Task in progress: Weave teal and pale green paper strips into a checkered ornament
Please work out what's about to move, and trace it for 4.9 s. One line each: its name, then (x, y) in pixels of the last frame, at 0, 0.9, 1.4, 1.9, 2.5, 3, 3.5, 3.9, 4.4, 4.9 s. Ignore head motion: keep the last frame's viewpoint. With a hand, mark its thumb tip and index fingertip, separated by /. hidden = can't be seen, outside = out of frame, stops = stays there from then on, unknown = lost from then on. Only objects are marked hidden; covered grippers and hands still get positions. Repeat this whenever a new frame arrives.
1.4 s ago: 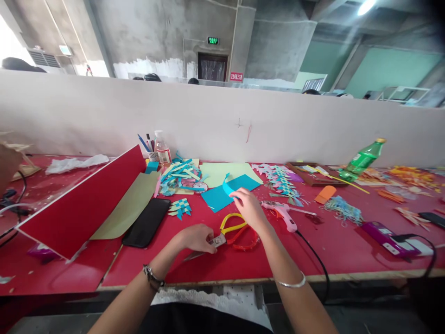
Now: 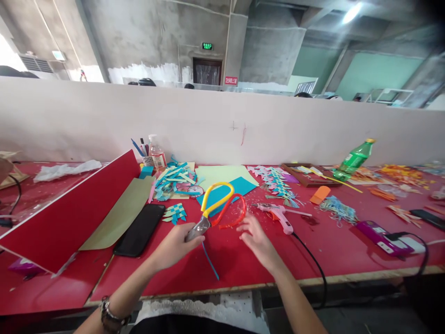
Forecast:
scissors with yellow and red handles: (206, 221) (238, 176) (225, 181) stops
long teal paper strip: (208, 256) (203, 246) (194, 234) (198, 223) (216, 253) (211, 257) (208, 259) (204, 259) stops
left hand: (203, 237)/(196, 243) (206, 226)/(202, 211) (201, 226)/(204, 212) (192, 224)/(199, 223) (205, 260)/(209, 258) (199, 261)/(200, 261) (196, 263)/(201, 261) (189, 259)/(190, 261) stops
right hand: (243, 237)/(239, 217) (253, 173)/(247, 176) (237, 173)/(236, 174) (234, 182)/(232, 177) (230, 255)/(227, 261) (217, 260)/(216, 266) (211, 263)/(207, 264) (208, 257)/(209, 262) (208, 255)/(210, 259) (208, 255)/(211, 258)

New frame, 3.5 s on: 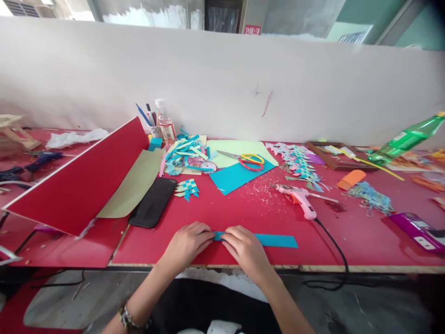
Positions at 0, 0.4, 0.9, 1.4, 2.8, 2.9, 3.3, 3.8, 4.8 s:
long teal paper strip: (221, 237) (217, 236) (217, 235) (217, 234) (215, 234) (215, 234) (214, 233) (222, 233) (238, 234)
left hand: (209, 239)/(213, 237) (202, 235)/(202, 236) (202, 233)/(200, 235) (201, 232)/(200, 233) (198, 231)/(193, 234) (198, 231)/(193, 234) (190, 232)/(188, 232) (207, 252)/(209, 234) (221, 265)/(221, 233)
right hand: (224, 240)/(220, 240) (221, 234)/(222, 238) (221, 232)/(223, 236) (220, 232)/(224, 235) (215, 232)/(222, 235) (216, 232)/(223, 234) (215, 232)/(222, 234) (215, 232)/(221, 233) (255, 232)/(260, 236)

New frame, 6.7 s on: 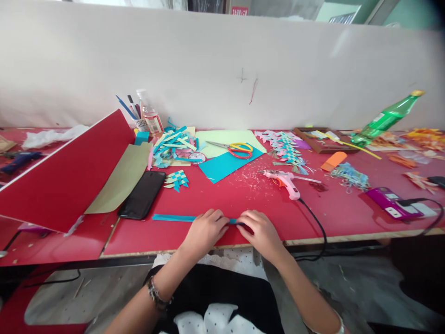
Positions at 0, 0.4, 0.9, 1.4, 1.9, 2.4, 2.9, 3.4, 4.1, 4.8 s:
long teal paper strip: (198, 220) (195, 222) (218, 222) (221, 223) (217, 222) (218, 223) (218, 222) (213, 222) (217, 226) (214, 227)
left hand: (225, 226)/(227, 224) (224, 223)/(223, 225) (215, 220)/(212, 222) (220, 227)/(222, 227) (215, 223)/(212, 226) (214, 220)/(209, 223) (214, 221)/(209, 223) (199, 222)/(195, 224) (201, 230)/(200, 230) (199, 228)/(193, 227)
right hand: (240, 224)/(237, 226) (236, 222)/(235, 226) (240, 220)/(242, 224) (236, 225)/(231, 227) (232, 222)/(233, 226) (236, 219)/(242, 224) (255, 219)/(259, 223) (256, 219)/(260, 222) (222, 229)/(219, 227) (215, 227)/(219, 230)

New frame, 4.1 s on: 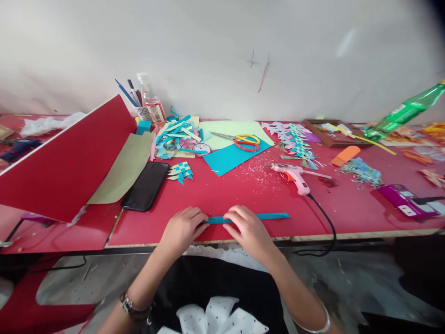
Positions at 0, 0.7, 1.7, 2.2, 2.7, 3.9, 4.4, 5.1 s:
long teal paper strip: (222, 220) (220, 221) (225, 218) (222, 218) (223, 218) (219, 218) (238, 214) (229, 217)
left hand: (206, 223)/(205, 223) (204, 221)/(198, 220) (209, 220)/(205, 220) (191, 221)/(188, 222) (212, 221)/(209, 221) (186, 222)/(182, 224) (198, 239)/(202, 226) (207, 246)/(215, 219)
right hand: (228, 223)/(226, 221) (221, 220)/(225, 223) (221, 217)/(226, 218) (222, 217)/(227, 219) (217, 220)/(216, 219) (204, 219)/(210, 220) (204, 218)/(210, 219) (243, 213)/(249, 216)

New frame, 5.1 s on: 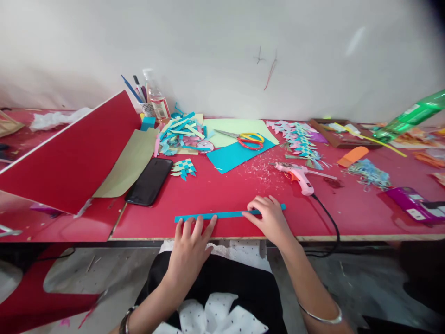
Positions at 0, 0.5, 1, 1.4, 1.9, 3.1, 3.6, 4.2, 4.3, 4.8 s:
long teal paper strip: (230, 214) (232, 214) (227, 214) (221, 237) (212, 231) (229, 205) (215, 207) (214, 210) (214, 210) (205, 208)
left hand: (208, 242)/(216, 216) (207, 242)/(215, 217) (211, 238)/(213, 219) (204, 238)/(204, 239) (206, 228)/(201, 234) (224, 201)/(224, 195) (208, 203)/(204, 209) (210, 206)/(206, 209) (210, 208)/(210, 209) (179, 200)/(177, 208)
right hand: (244, 211)/(251, 214) (274, 207)/(280, 210) (263, 223)/(256, 210) (229, 238)/(223, 235) (219, 228)/(221, 235) (237, 205)/(233, 209) (252, 205)/(249, 211) (230, 209)/(226, 211) (226, 209)/(224, 215) (249, 212)/(252, 224)

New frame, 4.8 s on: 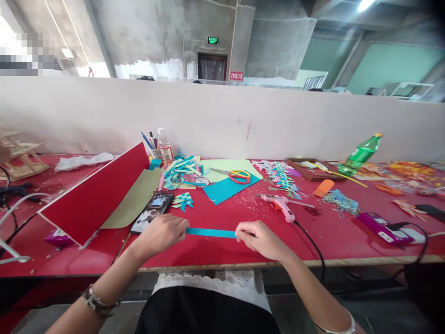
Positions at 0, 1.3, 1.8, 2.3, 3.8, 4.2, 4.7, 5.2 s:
long teal paper strip: (203, 232) (201, 245) (205, 237) (238, 223) (215, 235) (219, 233) (221, 234) (226, 240)
left hand: (182, 226)/(179, 234) (195, 246)/(193, 261) (202, 237)/(201, 242) (163, 224)/(163, 230) (224, 212)/(216, 225) (213, 181)/(214, 188) (213, 187)/(213, 193) (217, 192)/(217, 195)
right hand: (238, 233)/(242, 245) (258, 225)/(256, 232) (212, 236)/(215, 242) (258, 228)/(264, 239) (221, 186)/(228, 188) (211, 192)/(217, 193) (212, 195)/(216, 196) (215, 195)/(217, 199)

